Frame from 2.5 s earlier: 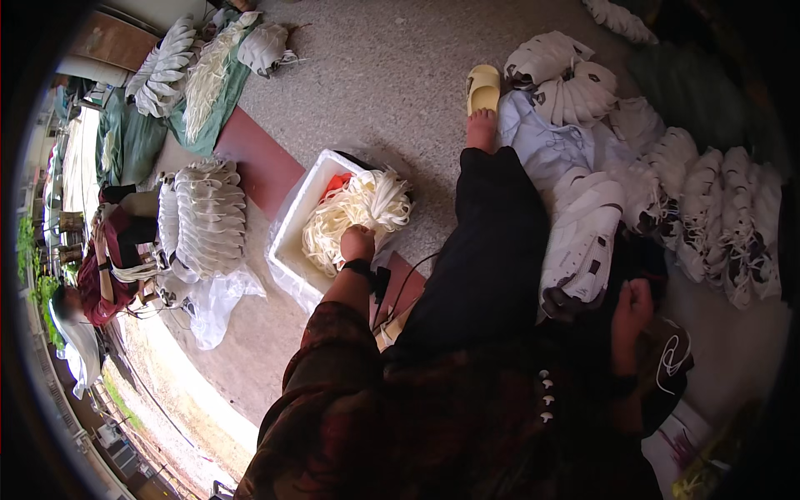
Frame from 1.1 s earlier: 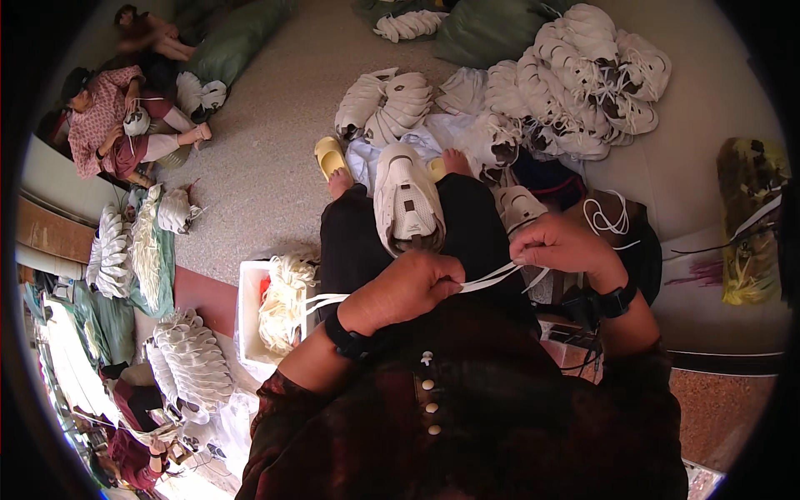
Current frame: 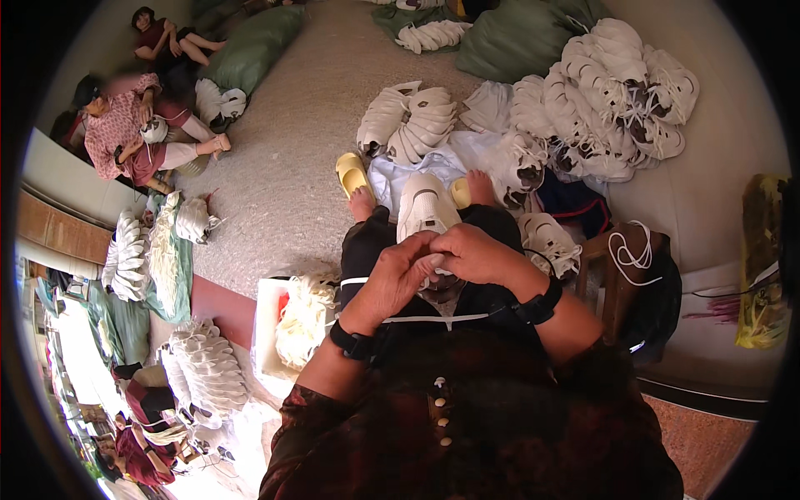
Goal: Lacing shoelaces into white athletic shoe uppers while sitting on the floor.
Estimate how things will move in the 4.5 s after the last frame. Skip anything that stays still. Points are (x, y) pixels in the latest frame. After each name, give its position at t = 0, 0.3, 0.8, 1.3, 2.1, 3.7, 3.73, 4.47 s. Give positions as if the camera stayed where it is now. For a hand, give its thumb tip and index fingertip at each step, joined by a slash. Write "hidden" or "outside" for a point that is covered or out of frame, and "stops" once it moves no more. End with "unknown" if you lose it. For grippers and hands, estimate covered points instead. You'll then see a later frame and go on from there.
white athletic shoe upper: (426, 215) (426, 215) (433, 232) stops
white shoelace: (440, 269) (440, 249) (433, 231) (423, 225) (419, 226) (429, 223) stops
left hand: (441, 260)/(443, 246) (447, 246)/(448, 233) (421, 241)/(423, 242) (416, 231)/(412, 234) (411, 228)/(407, 227) (421, 222)/(417, 221) stops
right hand: (435, 263)/(441, 262) (448, 249)/(452, 250) (447, 237)/(455, 230) (435, 231)/(441, 222) (433, 225)/(435, 222) (438, 222)/(438, 217) (438, 222)/(437, 218) (445, 220)/(446, 217)

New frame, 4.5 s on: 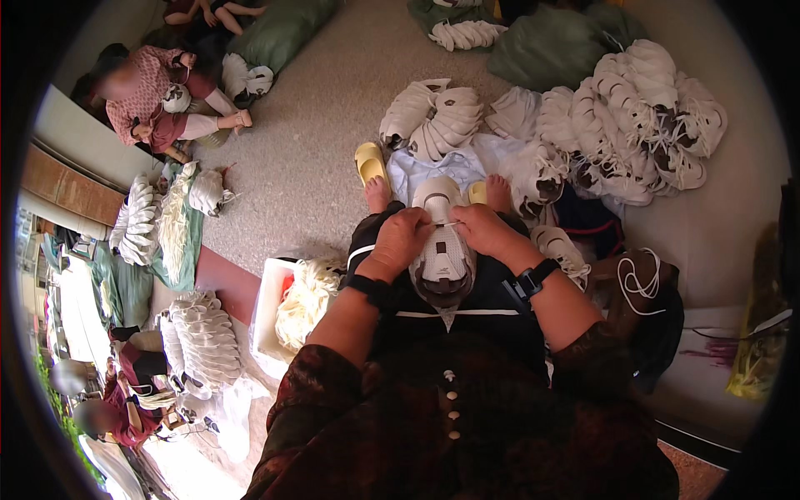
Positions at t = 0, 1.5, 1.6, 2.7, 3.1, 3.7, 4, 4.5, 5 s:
white shoelace: (441, 224) (402, 234) (402, 233) (417, 221) stops
left hand: (429, 227)/(425, 222) (287, 265)/(293, 272) (302, 260)/(308, 267) (430, 238)/(429, 242) (432, 237)/(429, 242) (439, 234)/(438, 238) (440, 229)/(439, 229) (449, 232)/(444, 234) (424, 276)/(422, 272)
right hand: (456, 224)/(458, 221) (482, 223)/(491, 223) (475, 223)/(486, 224) (454, 214)/(458, 218) (454, 214)/(460, 215) (448, 222)/(452, 217) (450, 232)/(450, 227) (456, 229)/(454, 226) (458, 222)/(459, 221)

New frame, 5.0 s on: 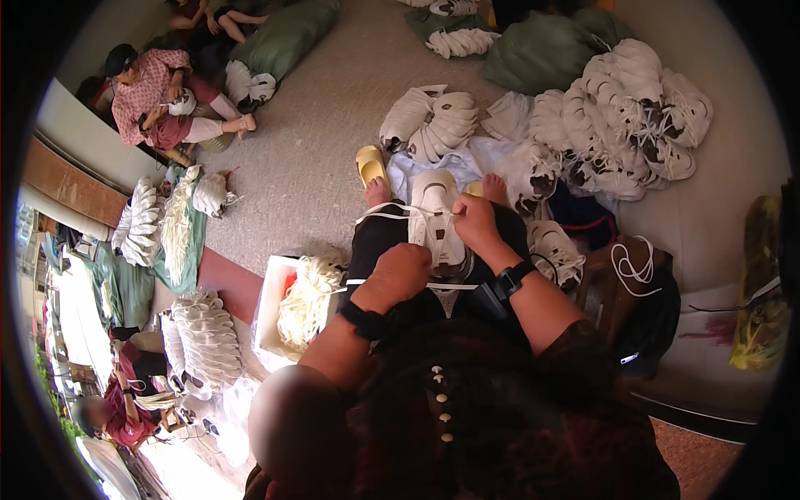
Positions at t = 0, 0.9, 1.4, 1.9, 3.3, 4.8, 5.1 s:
white athletic shoe upper: (436, 222) (435, 226) (435, 225) (437, 220) (455, 222) (440, 227) (440, 227)
white shoelace: (412, 209) (422, 213) (427, 212) (389, 204) (446, 223) (446, 237) (443, 238)
left hand: (424, 264)/(422, 260) (426, 212)/(422, 214) (427, 212)/(423, 215) (434, 224)/(427, 221) (444, 289)/(443, 287) (442, 241)/(444, 239) (444, 242)/(447, 237)
right hand: (456, 214)/(456, 212) (440, 224)/(435, 212) (441, 220)/(435, 211) (438, 219)/(437, 216) (455, 222)/(449, 222) (449, 233)/(447, 231) (444, 240)/(444, 241)

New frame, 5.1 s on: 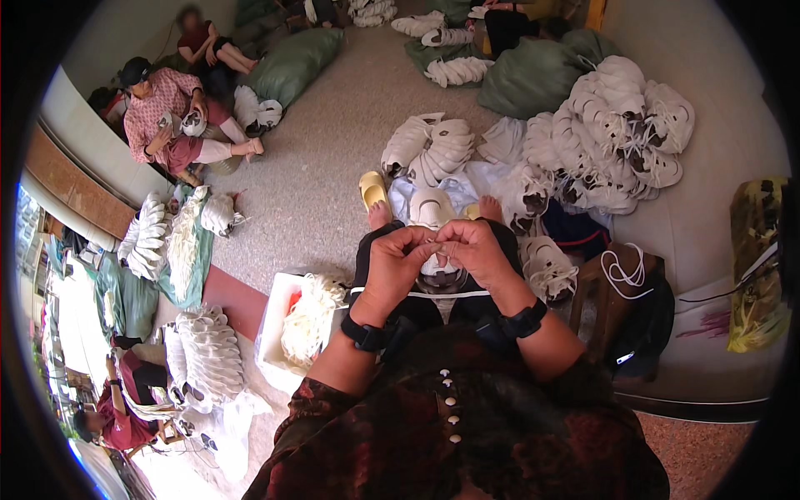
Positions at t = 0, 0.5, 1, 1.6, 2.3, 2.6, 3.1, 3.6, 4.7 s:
white shoelace: (438, 244) (436, 247) (447, 223) (496, 211) (469, 213) (462, 219) (464, 225) (439, 243) (443, 253)
left hand: (438, 247)/(441, 243) (434, 251)/(434, 249) (442, 254)/(439, 240) (443, 263)/(442, 244) (422, 220)/(424, 219) (417, 223)/(417, 220) (425, 218)/(429, 225) (433, 239)/(436, 213) (459, 274)/(451, 275)
right hand: (438, 247)/(439, 248) (439, 253)/(437, 254) (449, 223)/(453, 230) (762, 120)/(720, 88) (701, 153)/(645, 112) (698, 161)/(638, 118) (711, 189)/(617, 136) (613, 220)/(464, 147) (448, 223)/(448, 224)

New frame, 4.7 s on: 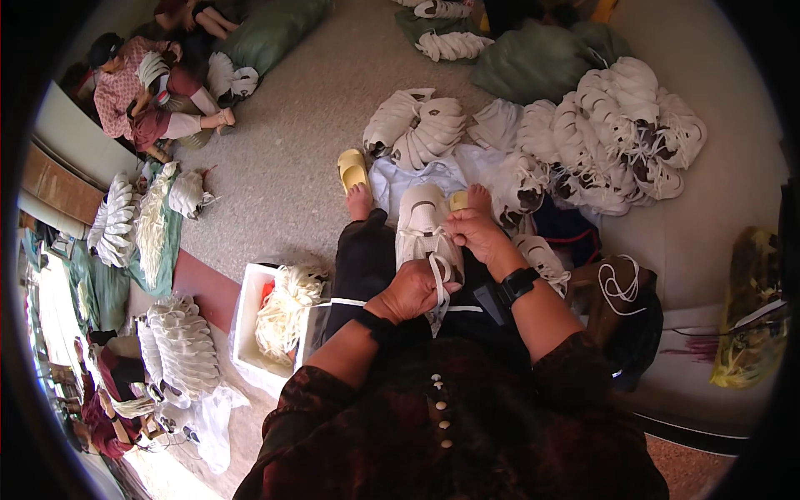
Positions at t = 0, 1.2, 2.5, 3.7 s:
left hand: (455, 287)/(445, 287) (472, 352)/(462, 347) (465, 357)/(450, 346) (432, 247)/(418, 245)
right hand: (442, 223)/(442, 224) (427, 228)/(433, 223) (442, 274)/(438, 269) (443, 255)/(449, 241)

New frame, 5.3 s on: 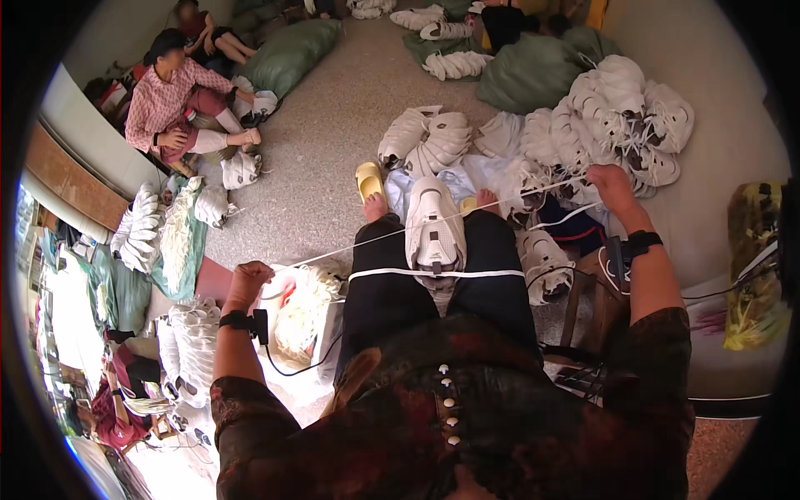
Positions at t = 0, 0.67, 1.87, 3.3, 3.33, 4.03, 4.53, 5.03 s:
white shoelace: (435, 220) (433, 226) (432, 226) (415, 221) (415, 221) (428, 229) (415, 222) (428, 221)
left hand: (271, 274)/(273, 275) (287, 298)/(284, 303) (436, 236)/(436, 240) (419, 224)/(416, 221) (419, 224)/(417, 220) (429, 216)/(423, 216) (418, 218)/(413, 216) (423, 225)/(420, 223)
right hand: (589, 178)/(592, 178) (598, 203)/(604, 205) (448, 225)/(453, 224) (433, 236)/(431, 228) (433, 236)/(432, 227) (434, 236)/(432, 227) (430, 235)/(432, 229) (436, 231)/(431, 228)

